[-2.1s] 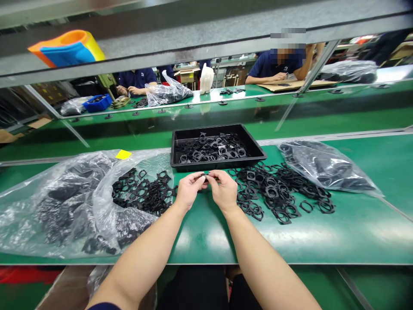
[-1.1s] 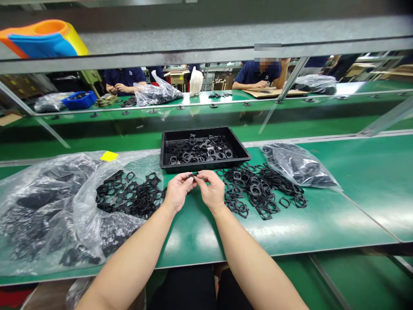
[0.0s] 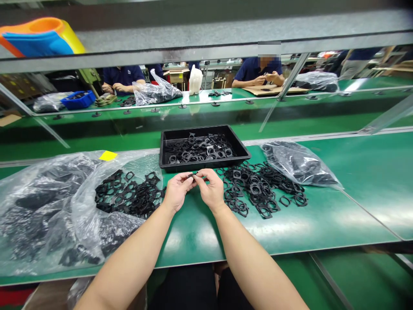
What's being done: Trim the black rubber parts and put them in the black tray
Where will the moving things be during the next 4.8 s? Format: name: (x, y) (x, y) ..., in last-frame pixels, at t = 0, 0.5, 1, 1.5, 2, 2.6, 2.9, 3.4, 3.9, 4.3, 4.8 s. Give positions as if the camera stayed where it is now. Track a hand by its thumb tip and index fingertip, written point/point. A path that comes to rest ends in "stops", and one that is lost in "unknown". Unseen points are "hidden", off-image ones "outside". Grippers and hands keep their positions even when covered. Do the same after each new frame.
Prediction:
left hand: (193, 179)/(192, 174) (193, 178)/(189, 176) (194, 180)/(191, 177) (195, 180)/(192, 177) (195, 180)/(193, 178) (188, 177)/(183, 171) (190, 179)/(185, 172) (189, 182)/(185, 173) (186, 175)/(181, 170) (183, 176)/(180, 172) (190, 182)/(191, 179)
right hand: (197, 176)/(197, 178) (197, 175)/(198, 174) (196, 176)/(196, 177) (198, 176)/(197, 177) (200, 171)/(199, 171) (194, 176)/(194, 174) (193, 178)/(195, 178) (191, 181)/(193, 180) (193, 178)/(195, 178) (200, 158)/(204, 153) (212, 197)/(206, 194)

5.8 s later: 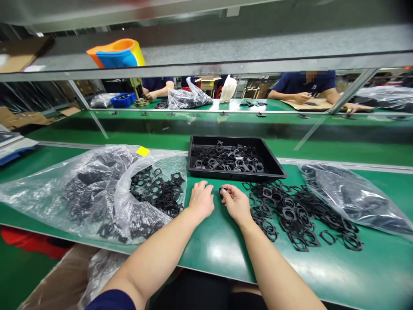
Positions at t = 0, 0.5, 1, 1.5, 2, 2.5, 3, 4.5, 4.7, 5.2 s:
black square rubber frame: (205, 193) (214, 192) (217, 195) (219, 193) (214, 187) (218, 187) (218, 191) (222, 191) stops
left hand: (212, 196)/(213, 188) (214, 196)/(215, 188) (214, 189)/(219, 188) (217, 188)/(218, 184) (214, 181)/(211, 179) (217, 186)/(219, 182) (224, 196)/(222, 183) (224, 197)/(223, 184) (224, 197)/(224, 185) (221, 187)/(219, 187)

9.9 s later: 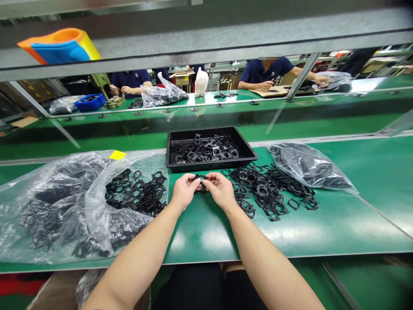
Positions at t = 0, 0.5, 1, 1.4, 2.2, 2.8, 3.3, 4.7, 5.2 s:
left hand: (202, 179)/(199, 179) (203, 181)/(203, 176) (203, 181)/(203, 177) (203, 182)/(203, 177) (205, 182)/(200, 180) (205, 184)/(202, 181) (200, 183)/(201, 178) (190, 176)/(185, 171) (197, 182)/(195, 178)
right hand: (204, 180)/(205, 176) (207, 178)/(207, 179) (206, 178)/(207, 179) (207, 179)/(208, 180) (207, 179)/(207, 178) (208, 178)/(208, 178) (204, 179)/(206, 180) (208, 166)/(209, 162) (234, 215)/(229, 209)

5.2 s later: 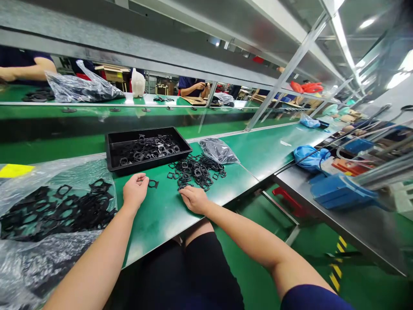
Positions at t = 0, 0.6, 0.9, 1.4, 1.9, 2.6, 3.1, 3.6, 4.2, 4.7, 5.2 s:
black square rubber frame: (152, 183) (152, 183) (153, 187) (154, 187) (153, 187) (153, 186) (151, 183) (159, 183) (162, 183) stops
black rubber ring: hidden hidden hidden hidden (187, 191) (186, 190) (162, 183) (163, 185) stops
left hand: (147, 178)/(145, 175) (149, 182)/(148, 179) (154, 187)/(150, 181) (156, 187)/(154, 183) (155, 187)/(155, 185) (160, 189)/(155, 183) (157, 187)/(153, 179) (162, 190)/(159, 182) (161, 190)/(159, 182) (165, 192)/(163, 183) (167, 191)/(165, 183)
right hand: (182, 195)/(178, 192) (182, 195)/(180, 193) (182, 195)/(180, 192) (182, 195)/(180, 192) (184, 192)/(184, 185) (184, 190)/(185, 189) (163, 181)/(164, 178) (166, 183)/(163, 181) (166, 183)/(163, 182) (166, 186)/(163, 181) (167, 184)/(166, 179)

